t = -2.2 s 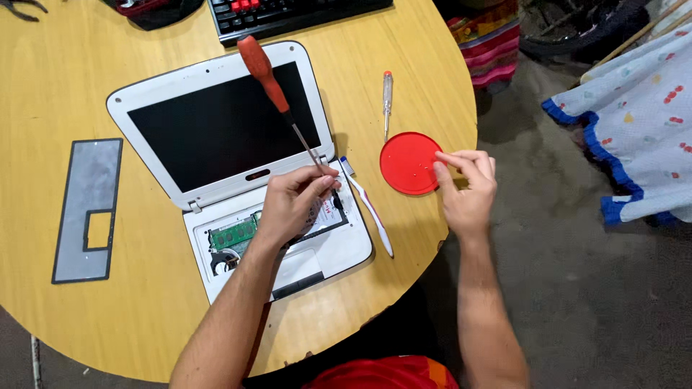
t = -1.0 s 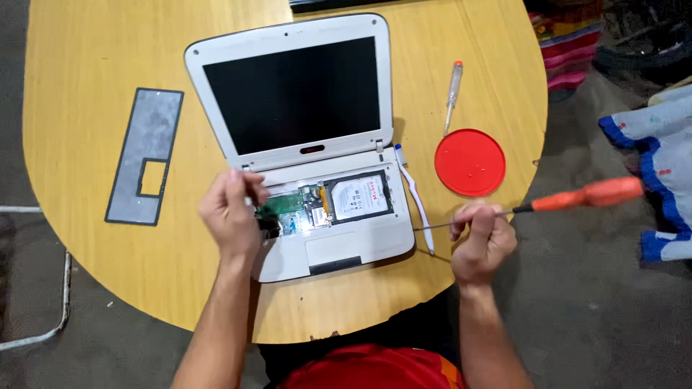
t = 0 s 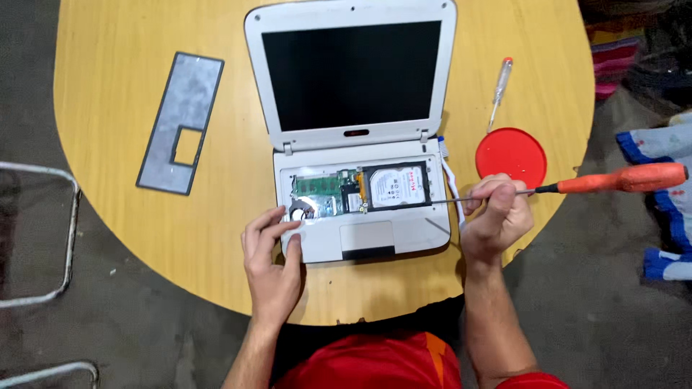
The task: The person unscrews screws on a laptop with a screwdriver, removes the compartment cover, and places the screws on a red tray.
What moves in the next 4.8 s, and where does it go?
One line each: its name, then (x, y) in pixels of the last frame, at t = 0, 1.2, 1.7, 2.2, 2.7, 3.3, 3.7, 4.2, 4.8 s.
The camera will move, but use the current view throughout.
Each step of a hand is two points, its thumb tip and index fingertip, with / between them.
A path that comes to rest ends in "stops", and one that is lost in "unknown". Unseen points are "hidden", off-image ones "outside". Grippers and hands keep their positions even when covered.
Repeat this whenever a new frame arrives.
large orange-handled screwdriver: (571, 186) (499, 185) (439, 128) (435, 125) (367, 120) (369, 103) (373, 97) (379, 89) (378, 99)
left hand: (292, 237)/(299, 225) (285, 230)/(290, 226) (286, 236)/(290, 231) (287, 236)/(290, 230) (291, 229)/(291, 220) (385, 108)/(394, 78) (417, 76)/(370, 80) (410, 64)/(387, 64) (421, 112)/(381, 78)
right hand: (510, 185)/(477, 197) (440, 181)/(419, 193) (388, 143)/(383, 169) (386, 139)/(383, 166) (352, 144)/(358, 154) (352, 152)/(354, 152) (362, 144)/(362, 117) (376, 117)/(388, 105) (361, 133)/(355, 98)

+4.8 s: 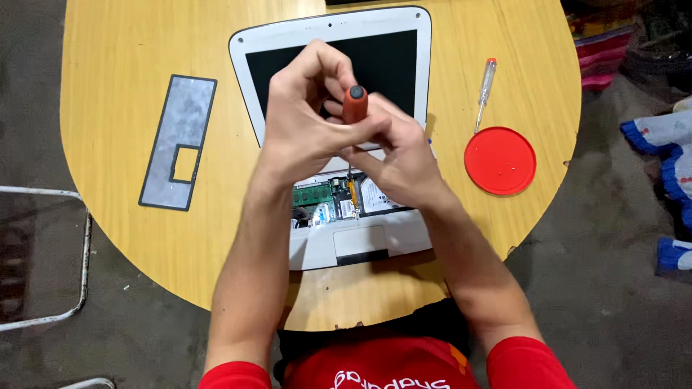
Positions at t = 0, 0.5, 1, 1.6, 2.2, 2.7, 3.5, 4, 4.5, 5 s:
large orange-handled screwdriver: (354, 111) (376, 120) (353, 113) (355, 115) (364, 121) (356, 127) (351, 126) (345, 125) (351, 120) (314, 115)
left hand: (393, 121)/(352, 92) (372, 134)/(390, 108) (389, 132)/(347, 115) (385, 139)/(370, 116) (357, 178)/(367, 125) (362, 169)/(347, 165) (361, 171)/(357, 167) (358, 172)/(355, 159) (364, 171)/(354, 162) (352, 165)/(346, 158)
right hand: (341, 143)/(334, 111) (354, 141)/(359, 116) (344, 143)/(333, 122) (348, 146)/(345, 134) (352, 153)/(352, 138) (342, 160)/(337, 150) (345, 156)/(339, 148) (343, 156)/(332, 147) (342, 153)/(333, 146) (357, 165)/(346, 140)

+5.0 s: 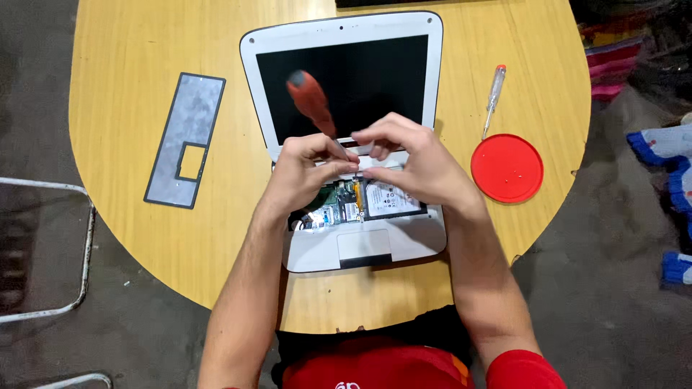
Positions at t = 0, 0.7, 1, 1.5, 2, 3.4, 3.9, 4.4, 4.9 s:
large orange-handled screwdriver: (322, 119) (286, 116) (358, 135) (297, 101) (258, 126) (367, 136) (338, 136) (275, 139) (260, 134)
tiny screw: (360, 171) (407, 159) (539, 146) (523, 152) hidden hidden hidden hidden hidden
left hand: (358, 169)/(353, 162) (358, 169)/(351, 164) (384, 189)/(378, 183) (359, 158)/(355, 153) (281, 182)/(286, 168) (212, 117)/(278, 114) (186, 111)/(246, 104) (180, 110)/(223, 136) (240, 147)/(241, 110)
right hand: (363, 170)/(353, 145) (414, 166)/(413, 162) (532, 154)/(535, 147) (575, 142)/(567, 149) (287, 176)/(284, 153) (315, 156)/(311, 164) (291, 160)/(291, 169) (259, 168)/(266, 169) (267, 180)/(266, 172)

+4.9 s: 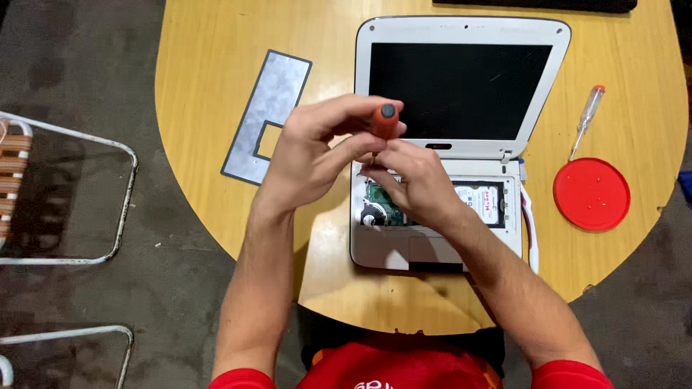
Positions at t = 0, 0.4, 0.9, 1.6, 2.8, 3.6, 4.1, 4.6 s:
large orange-handled screwdriver: (382, 126) (375, 124) (382, 127) (377, 149) (390, 122) (384, 116) (387, 122) (384, 118)
left hand: (381, 139)/(392, 102) (405, 144)/(390, 94) (411, 145)/(386, 126) (387, 178)/(380, 172) (395, 167)/(379, 162) (395, 169)/(379, 162) (391, 172)/(382, 160) (384, 170)/(384, 158)
right hand: (364, 172)/(364, 164) (372, 171)/(368, 166) (370, 174)/(371, 174) (370, 181)/(382, 161) (379, 170)/(380, 157) (375, 172)/(379, 156) (375, 176)/(380, 154) (377, 175)/(379, 150)

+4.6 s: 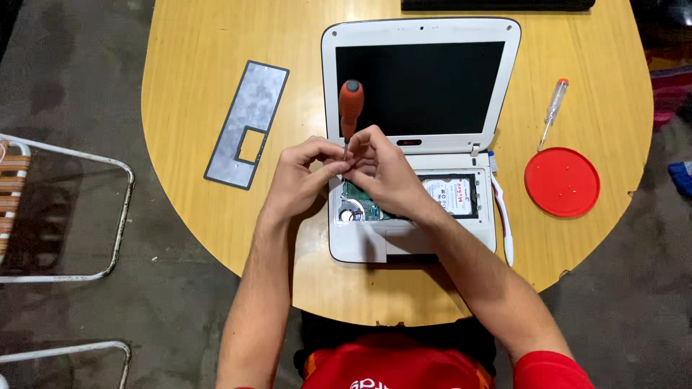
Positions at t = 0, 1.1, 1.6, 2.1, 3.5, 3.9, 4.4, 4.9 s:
large orange-handled screwdriver: (349, 117) (344, 123) (336, 121) (300, 106) (350, 129) (338, 118) (320, 115) (348, 130)
tiny dark screw: hidden hidden hidden hidden (595, 204) (596, 176) (583, 181) (569, 187)
left hand: (352, 166)/(351, 154) (359, 165)/(345, 159) (354, 165)/(350, 156) (342, 151)/(322, 151) (375, 188)/(361, 184) (365, 176)/(357, 174) (357, 168)/(344, 165) (356, 180)/(341, 173)
right hand: (348, 172)/(348, 148) (346, 173)/(345, 156) (346, 174)/(339, 166) (351, 179)/(342, 168) (593, 202)/(600, 203) (597, 179)/(599, 177) (513, 181)/(515, 182) (336, 155)/(343, 156)

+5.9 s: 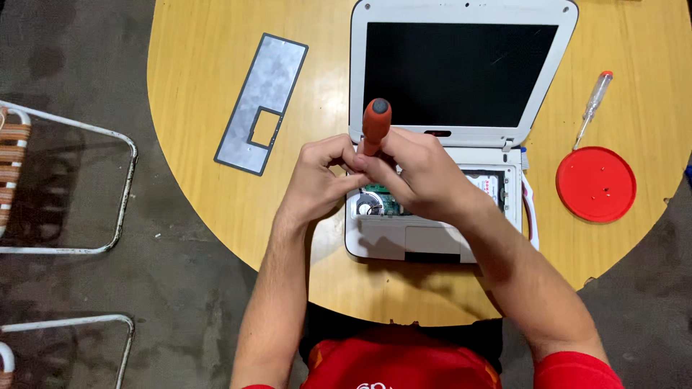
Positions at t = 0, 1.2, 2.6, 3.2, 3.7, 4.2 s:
large orange-handled screwdriver: (372, 135) (377, 135) (372, 140) (359, 139) (353, 144) (373, 136)
left hand: (375, 176)/(364, 169) (373, 181)/(370, 177) (366, 184)/(358, 183) (371, 185)/(365, 181) (367, 194)/(359, 187) (379, 195)/(363, 186)
right hand: (360, 152)/(365, 159) (357, 169)/(358, 123) (357, 182)/(366, 170) (361, 184)/(353, 179) (366, 182)/(360, 183) (364, 177)/(366, 174)

